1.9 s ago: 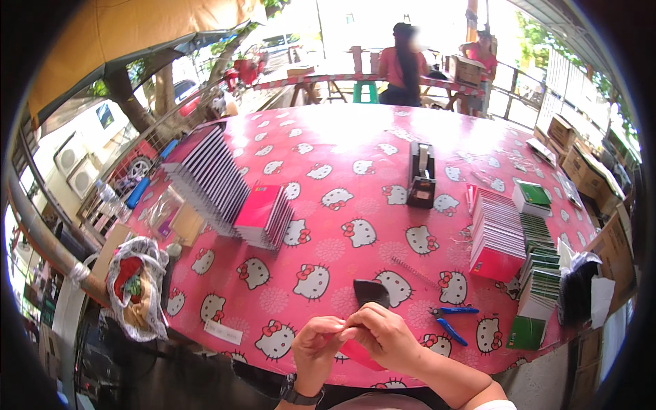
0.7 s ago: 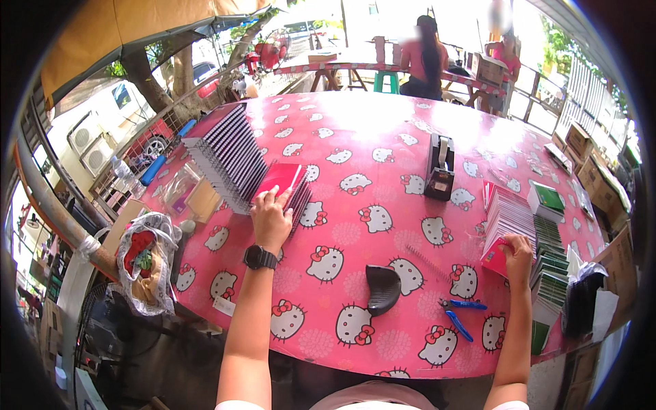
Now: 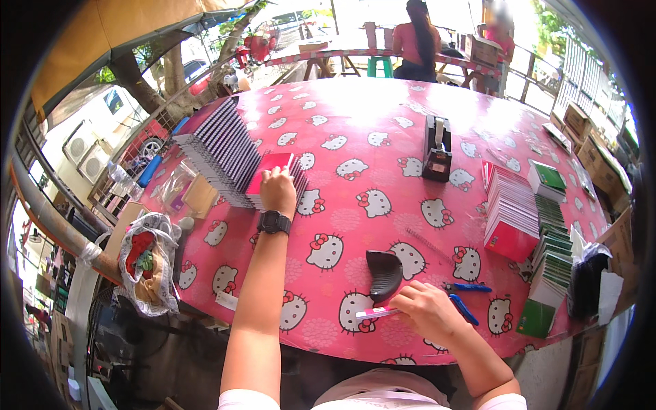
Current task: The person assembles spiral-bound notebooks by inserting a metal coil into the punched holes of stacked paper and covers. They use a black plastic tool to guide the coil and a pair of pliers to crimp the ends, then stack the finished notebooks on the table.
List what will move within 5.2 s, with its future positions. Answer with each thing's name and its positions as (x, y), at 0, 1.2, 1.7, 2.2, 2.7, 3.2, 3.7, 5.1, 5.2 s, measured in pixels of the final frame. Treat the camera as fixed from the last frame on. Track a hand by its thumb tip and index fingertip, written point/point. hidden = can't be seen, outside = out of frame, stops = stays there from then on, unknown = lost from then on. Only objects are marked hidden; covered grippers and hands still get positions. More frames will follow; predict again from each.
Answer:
pink spiral notebook: (381, 313) (371, 305) (382, 303) (373, 303) (369, 303) (364, 305) (363, 305) (360, 318) (361, 318)
metal spiral coil: (428, 245) (428, 245) (427, 240) (440, 261) (439, 270) (420, 298) (416, 300) (418, 319) (419, 319)
black plastic guide tool: (384, 274) (384, 274) (384, 274) (384, 274) (384, 274) (384, 274) (384, 274) (413, 286) (419, 295)
left hand: (291, 178)/(285, 169) (361, 316)/(346, 296) (375, 311)/(387, 298) (380, 310)/(388, 300) (383, 310)/(388, 300) (378, 312)/(384, 303) (379, 310)/(380, 303) (381, 327)/(372, 317) (376, 327)/(366, 318)
right hand: (396, 316)/(394, 307) (390, 297)/(390, 294) (423, 237)/(424, 231) (436, 270)/(430, 252) (431, 277)/(440, 264) (413, 305)/(412, 296) (409, 310)/(408, 300) (414, 308)/(398, 286) (423, 314)/(400, 296)

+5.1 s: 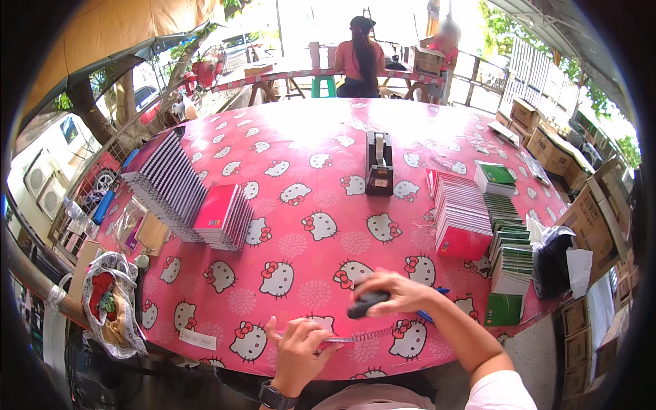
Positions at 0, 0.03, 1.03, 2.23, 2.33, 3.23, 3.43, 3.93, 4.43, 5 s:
pink spiral notebook: (318, 340) (319, 340) (318, 341) (336, 329) (335, 329) (327, 337) (311, 314) (228, 204) (222, 211) (217, 205)
metal spiral coil: (375, 334) (376, 333) (378, 344) (348, 327) (348, 328) (328, 318) (322, 315) (243, 207) (239, 217) (231, 208)
black plastic guide tool: (368, 301) (374, 310) (347, 330) (331, 300) (339, 289) (347, 289) stops
left hand: (344, 345)/(332, 337) (338, 345)/(327, 338) (337, 341)/(318, 311) (307, 319)/(303, 299) (304, 319)/(301, 300) (315, 322)/(299, 315) (290, 297)/(271, 278) (216, 216)/(208, 209) (195, 217)/(204, 215) (175, 215)/(176, 205)
right hand: (372, 323)/(353, 303) (382, 327)/(357, 314) (349, 333)/(340, 326) (335, 311)/(334, 303) (337, 304)/(341, 281) (311, 323)/(316, 315) (296, 290)/(296, 282) (241, 173)/(246, 172) (238, 181)/(237, 181) (484, 251)/(480, 245)

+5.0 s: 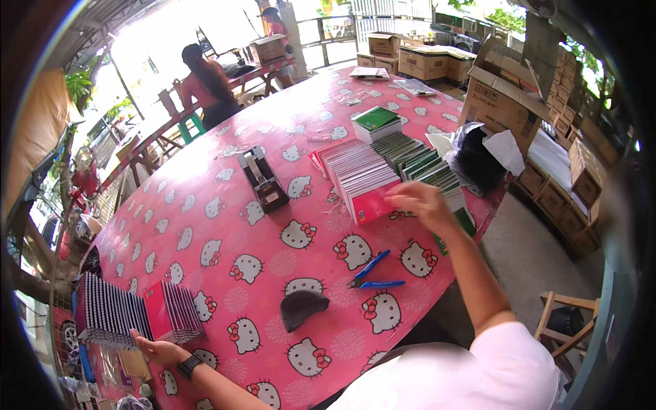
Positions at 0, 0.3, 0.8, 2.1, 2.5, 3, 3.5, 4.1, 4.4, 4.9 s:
stack of unbound pink notebooks: (369, 184) (369, 184) (369, 184) (354, 191) (352, 194) (296, 214) (289, 221) (284, 213) (291, 207) (279, 219)
pink unbound notebook: (377, 203) (377, 203) (377, 203) (358, 217) (357, 219) (304, 237) (304, 244) (294, 227) (302, 221) (290, 237)
left hand: (137, 340)/(132, 330) (321, 228)/(313, 212) (366, 212)/(349, 168) (349, 215)/(329, 189) (348, 215)/(326, 188) (293, 240)/(264, 206) (294, 257)/(257, 228) (287, 251)/(263, 233) (291, 246)/(264, 227) (278, 254)/(259, 239)
right hand: (396, 203)/(389, 199) (411, 250)/(410, 241) (460, 224)/(457, 221) (367, 186)/(374, 171) (367, 186)/(371, 173) (320, 230)/(319, 190) (314, 232)/(306, 199) (317, 232)/(312, 194) (320, 221)/(312, 196) (318, 230)/(305, 201)

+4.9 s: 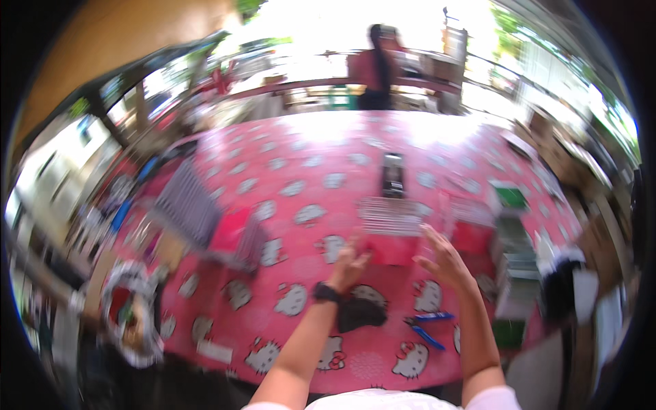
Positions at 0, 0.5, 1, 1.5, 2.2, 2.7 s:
black plastic guide tool: (360, 313) (360, 313) (360, 313) (360, 313) (358, 314) (423, 288)
pink unbound notebook: (391, 249) (391, 249) (391, 249) (396, 243) (368, 241) (358, 310)
metal spiral coil: hidden hidden hidden (571, 304) (495, 271) (443, 250)
left hand: (369, 254)/(361, 231) (353, 250)/(353, 236) (352, 243)/(351, 231) (402, 234)/(405, 225) (357, 234)/(356, 222) (370, 316)/(375, 312)
right hand: (417, 259)/(423, 228) (557, 303)/(557, 301) (544, 297)/(546, 293) (585, 286)/(587, 273) (369, 328)/(375, 302) (450, 270)/(450, 252)

